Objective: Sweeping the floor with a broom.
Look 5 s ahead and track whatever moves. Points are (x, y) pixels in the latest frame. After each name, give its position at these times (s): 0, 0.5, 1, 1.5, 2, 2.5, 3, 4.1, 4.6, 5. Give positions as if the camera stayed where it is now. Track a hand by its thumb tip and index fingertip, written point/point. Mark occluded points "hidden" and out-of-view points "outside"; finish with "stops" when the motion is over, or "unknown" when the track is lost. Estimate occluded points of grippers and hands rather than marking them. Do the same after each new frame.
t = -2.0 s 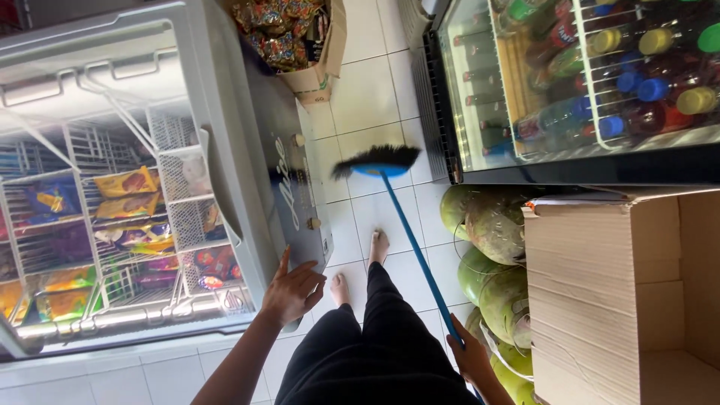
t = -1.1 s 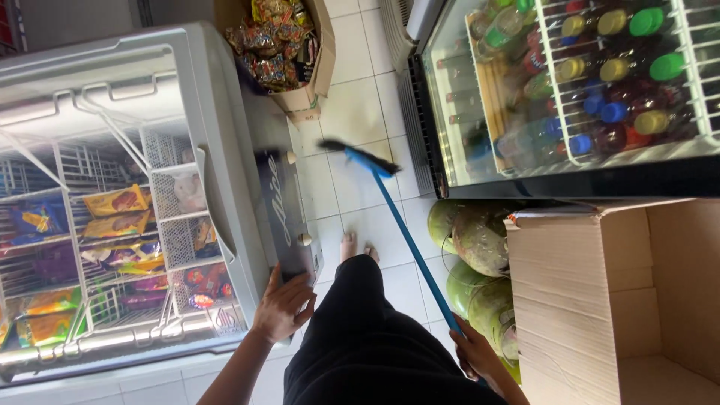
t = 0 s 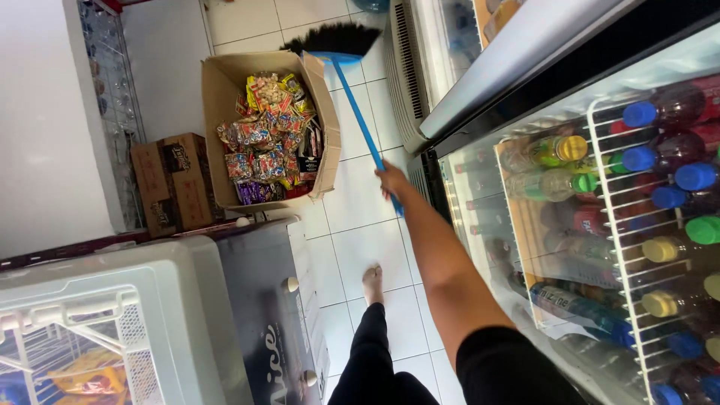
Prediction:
blue broom with black bristles: (354, 107) (397, 293) (398, 257) (378, 179) (392, 338) (410, 398) (367, 366) outside outside outside
right hand: (374, 173)/(376, 162) outside/(444, 392) (438, 393)/(435, 363) (389, 242)/(394, 227) outside outside outside outside outside outside

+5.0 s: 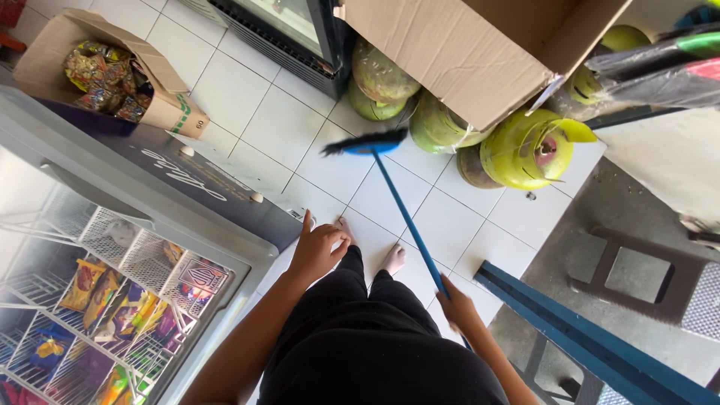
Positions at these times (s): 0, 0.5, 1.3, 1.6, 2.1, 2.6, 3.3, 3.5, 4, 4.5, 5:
blue broom with black bristles: (397, 198) (369, 205) (346, 171) (367, 221) (331, 207) (407, 236) (445, 262) (437, 236) (432, 266) (389, 220) (454, 319)
left hand: (346, 243)/(342, 242) (349, 256)/(347, 257) (334, 259)/(332, 260) (332, 259)/(331, 261) (344, 281)/(342, 279) (376, 278)/(374, 274) (417, 280)/(417, 274) (416, 284)/(416, 277) (413, 322)/(447, 304) (402, 248)/(410, 243) (439, 346)/(446, 351)
right hand: (438, 297)/(443, 278) (432, 305)/(433, 281) (398, 258)/(400, 240) (417, 287)/(417, 270) (394, 267)/(390, 250) (470, 347)/(470, 319) (453, 363)/(461, 341) (436, 328)/(443, 313) (440, 401)/(452, 367) (461, 305)/(446, 306) outside

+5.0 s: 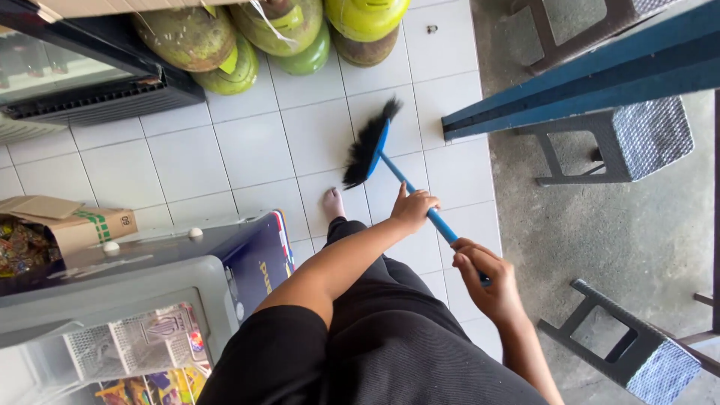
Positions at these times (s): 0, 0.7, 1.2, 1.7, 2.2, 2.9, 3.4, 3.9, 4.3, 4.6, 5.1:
blue broom with black bristles: (399, 177) (398, 215) (446, 174) (419, 110) outside outside outside outside outside outside outside
left hand: (424, 211)/(434, 210) (422, 229)/(428, 226) (453, 198)/(464, 196) (426, 148)/(438, 147) (503, 80)/(515, 80) (541, 18)/(551, 15) outside outside outside outside outside
right hand: (462, 252)/(459, 257) (448, 255)/(452, 259) (503, 271)/(512, 276) (479, 143)/(482, 149) (544, 41)/(561, 54) outside outside outside outside outside outside

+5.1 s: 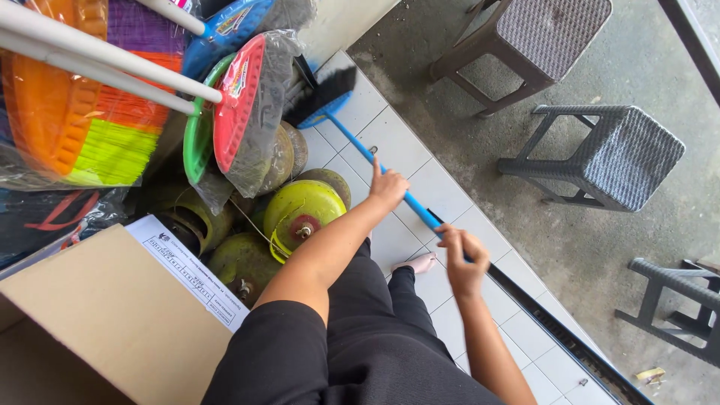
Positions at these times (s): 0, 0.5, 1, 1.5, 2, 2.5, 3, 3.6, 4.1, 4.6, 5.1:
blue broom with black bristles: (363, 151) (376, 164) (393, 170) (417, 188) (467, 179) (434, 198) (458, 223) (540, 181) (471, 207) (440, 182) (443, 188)
left hand: (399, 187)/(402, 192) (405, 193)/(409, 198) (420, 198)/(432, 199) (475, 225)/(498, 224) (492, 214)/(505, 220) (448, 225)/(457, 228) (495, 264)/(509, 267) (571, 231)/(561, 224) (418, 198)/(403, 217) (415, 177)/(406, 190) (430, 234)/(407, 237)
right hand: (450, 233)/(442, 246) (453, 239)/(451, 255) (462, 244)/(469, 259) (631, 329)/(596, 345) (558, 297)/(540, 308) (475, 276)/(480, 295) (599, 343)/(587, 367) (538, 259)/(600, 240) (447, 201)/(458, 198) (412, 179)/(418, 183) (403, 184)/(411, 188)

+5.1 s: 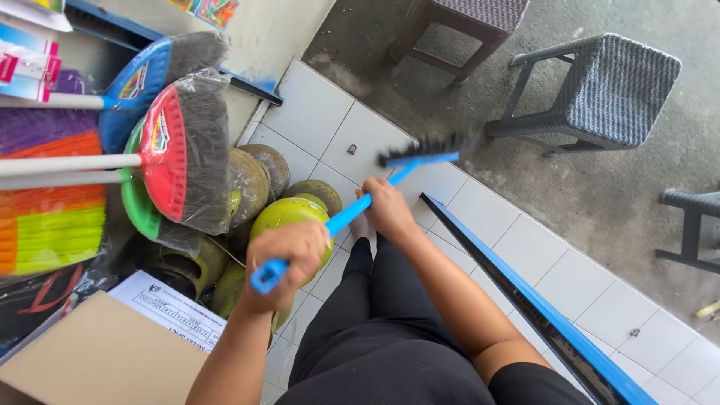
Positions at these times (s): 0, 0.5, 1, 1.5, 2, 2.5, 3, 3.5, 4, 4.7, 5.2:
blue broom with black bristles: (377, 194) (333, 143) (329, 229) (295, 188) (317, 102) (337, 166) (341, 280) (418, 351) (567, 366) outside outside
left hand: (327, 264)/(310, 269) (330, 254)/(311, 258) (280, 234)/(281, 250) (295, 302)/(270, 306) (332, 197)/(311, 198) (316, 204)/(305, 210) outside outside outside outside outside
right hand: (357, 190)/(367, 192) (319, 157)/(330, 150) (320, 227)/(323, 223) (285, 206)/(298, 206) (306, 131)/(316, 133) (326, 177)/(329, 174) (316, 252)/(331, 251) (383, 319)/(385, 319) (506, 338)/(512, 337) (520, 369)/(521, 369) outside

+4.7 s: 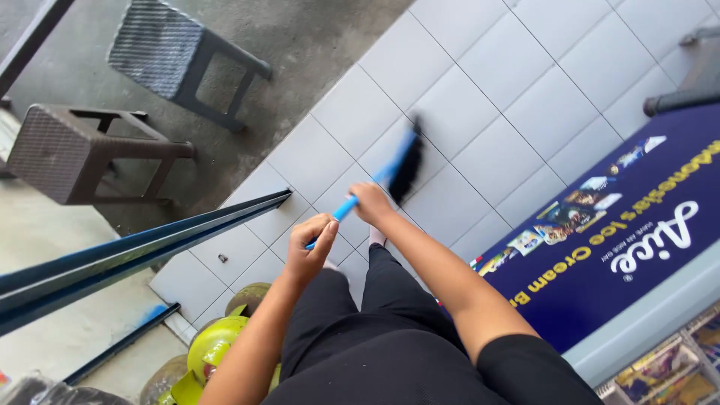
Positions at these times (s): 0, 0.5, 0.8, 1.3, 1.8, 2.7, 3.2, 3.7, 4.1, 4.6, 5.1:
blue broom with black bristles: (369, 189) (408, 180) (411, 195) (329, 94) (516, 161) outside outside outside outside outside outside
left hand: (338, 225)/(331, 242) (355, 260)/(330, 264) (348, 194)/(332, 212) (325, 227)/(293, 213) (473, 153)/(453, 157) outside outside outside outside outside outside
right hand: (350, 198)/(353, 197) (374, 195)/(383, 196) (379, 203)/(385, 202) (299, 127)/(310, 128) (450, 168)/(466, 175) (555, 27)/(566, 37) (529, 21)/(534, 28) outside outside outside outside

